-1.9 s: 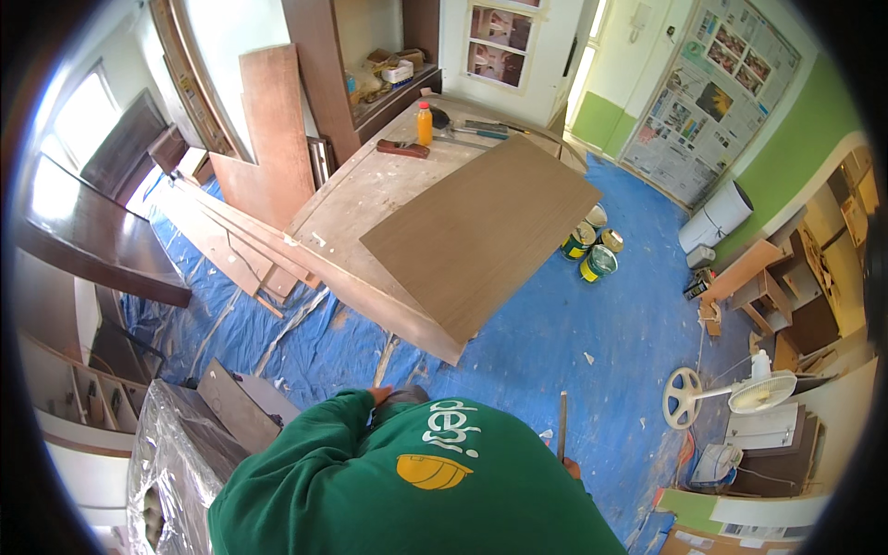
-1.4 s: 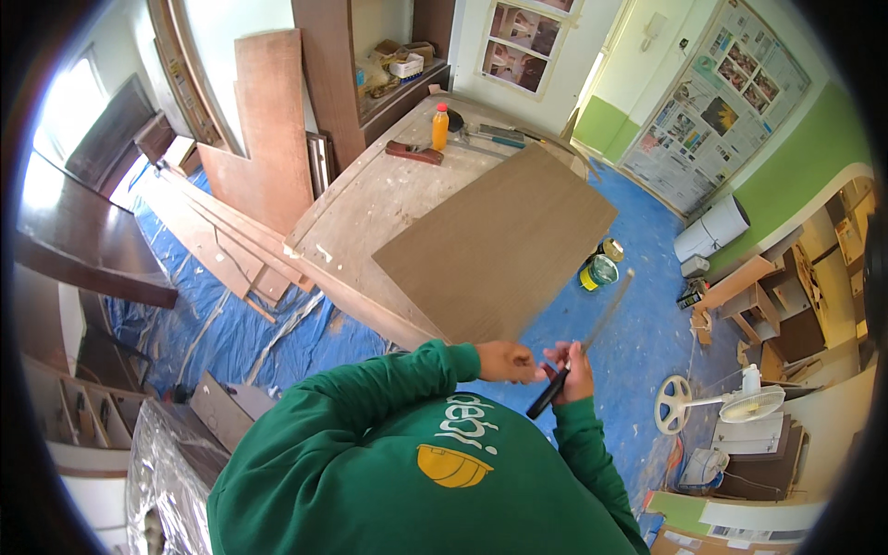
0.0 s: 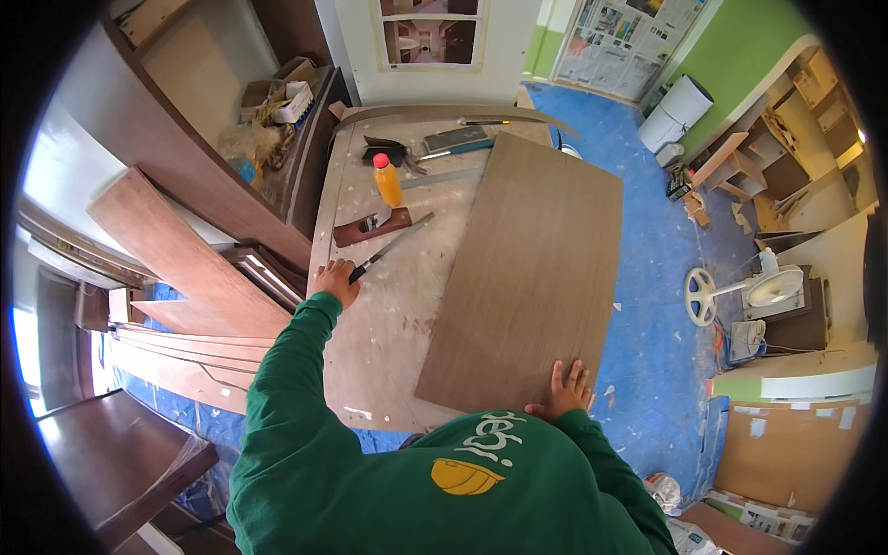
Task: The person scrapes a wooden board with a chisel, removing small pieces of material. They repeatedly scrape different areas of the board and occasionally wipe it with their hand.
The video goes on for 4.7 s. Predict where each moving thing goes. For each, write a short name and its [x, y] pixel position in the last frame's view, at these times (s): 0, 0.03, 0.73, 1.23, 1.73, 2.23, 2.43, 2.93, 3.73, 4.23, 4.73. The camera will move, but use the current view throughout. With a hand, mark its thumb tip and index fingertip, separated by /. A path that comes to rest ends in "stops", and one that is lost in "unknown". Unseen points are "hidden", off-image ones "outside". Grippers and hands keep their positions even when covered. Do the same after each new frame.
wood-grain laminated board: [527, 271] [527, 271] [527, 271] [527, 271] [527, 271] [527, 271] [527, 271] [527, 271] [537, 277] [570, 299] [584, 321]
steel ruler: [441, 178] [441, 178] [441, 178] [441, 178] [440, 173] [435, 178] [435, 177] [424, 176] [396, 137] [595, 360] [668, 398]
left hand: [357, 284]/[351, 272] [357, 283]/[351, 273] [379, 192]/[374, 176] [379, 199]/[379, 179] [370, 195]/[366, 178] [366, 197]/[364, 180] [359, 198]/[359, 185] [340, 195]/[342, 190] [324, 160]/[325, 155] [515, 347]/[534, 342] [551, 454]/[553, 438]

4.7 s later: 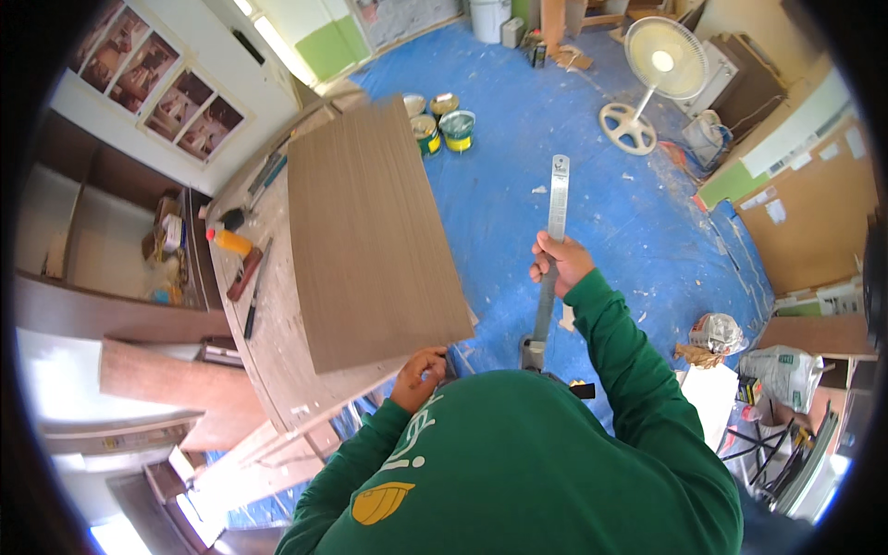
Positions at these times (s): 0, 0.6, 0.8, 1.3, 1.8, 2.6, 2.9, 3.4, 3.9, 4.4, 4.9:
wood-grain laminated board: [369, 236] [379, 240] [377, 246] [376, 252] [377, 260] [390, 277] hidden hidden hidden [393, 291] [393, 296]
steel ruler: [554, 243] [580, 321] [606, 332] [606, 331] [532, 284] [478, 204] [484, 271] [485, 275] [487, 280] [466, 225] [469, 213]
left hand: [446, 373]/[448, 356] [472, 327]/[457, 296] [465, 301]/[452, 270] [458, 286]/[451, 256] [413, 295]/[402, 268] [392, 271]/[368, 252] unknown
right hand: [540, 236]/[536, 246] [593, 343]/[587, 339] [611, 348]/[609, 350] [605, 344]/[607, 350] [527, 290]/[530, 299] [443, 178]/[440, 183] [478, 269]/[468, 265] [443, 176]/[442, 183] [475, 268]/[464, 266] [463, 231]/[460, 230] [471, 227]/[466, 225]

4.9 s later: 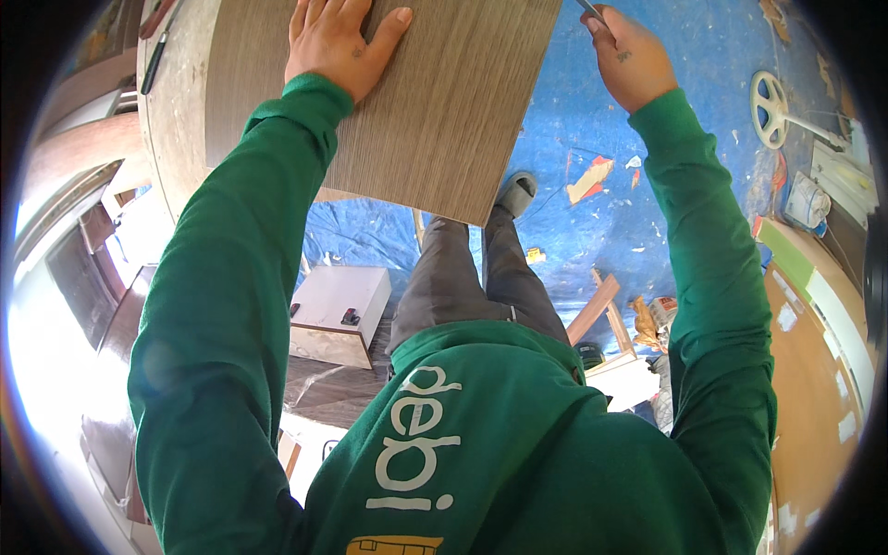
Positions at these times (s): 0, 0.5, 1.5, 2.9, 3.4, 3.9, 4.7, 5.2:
steel ruler: [594, 17] [578, 36] [542, 83] [565, 147] [606, 137] [603, 155] [585, 127] [563, 252]
right hand: [596, 41]/[586, 30] [543, 184]/[543, 180] [516, 101]/[515, 117] [538, 141]/[528, 121] [557, 128]/[548, 112] [553, 153]/[546, 142] [568, 136]/[564, 131] [517, 251]/[514, 239]

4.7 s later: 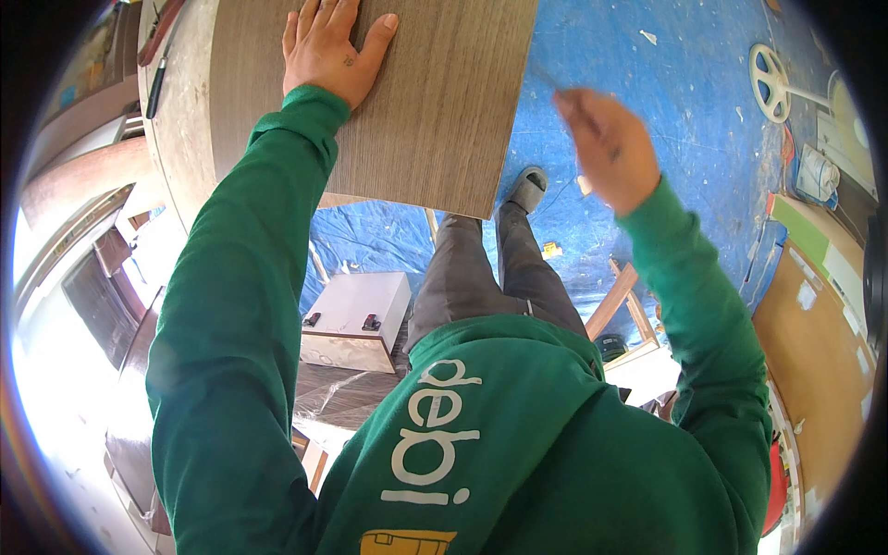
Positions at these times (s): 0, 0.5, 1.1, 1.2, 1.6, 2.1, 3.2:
wood-grain laminated board: [372, 67] [372, 64] [373, 61] [375, 57] [377, 53] [378, 49] [376, 45]
steel ruler: [580, 111] [571, 239] [549, 225] [546, 223] [533, 215] [530, 195] [521, 125]
right hand: [564, 121]/[560, 118] [525, 241]/[521, 230] [515, 230]/[513, 217] [528, 183]/[524, 177] [504, 228]/[494, 216] [503, 209]/[492, 199] [490, 139]/[514, 158]

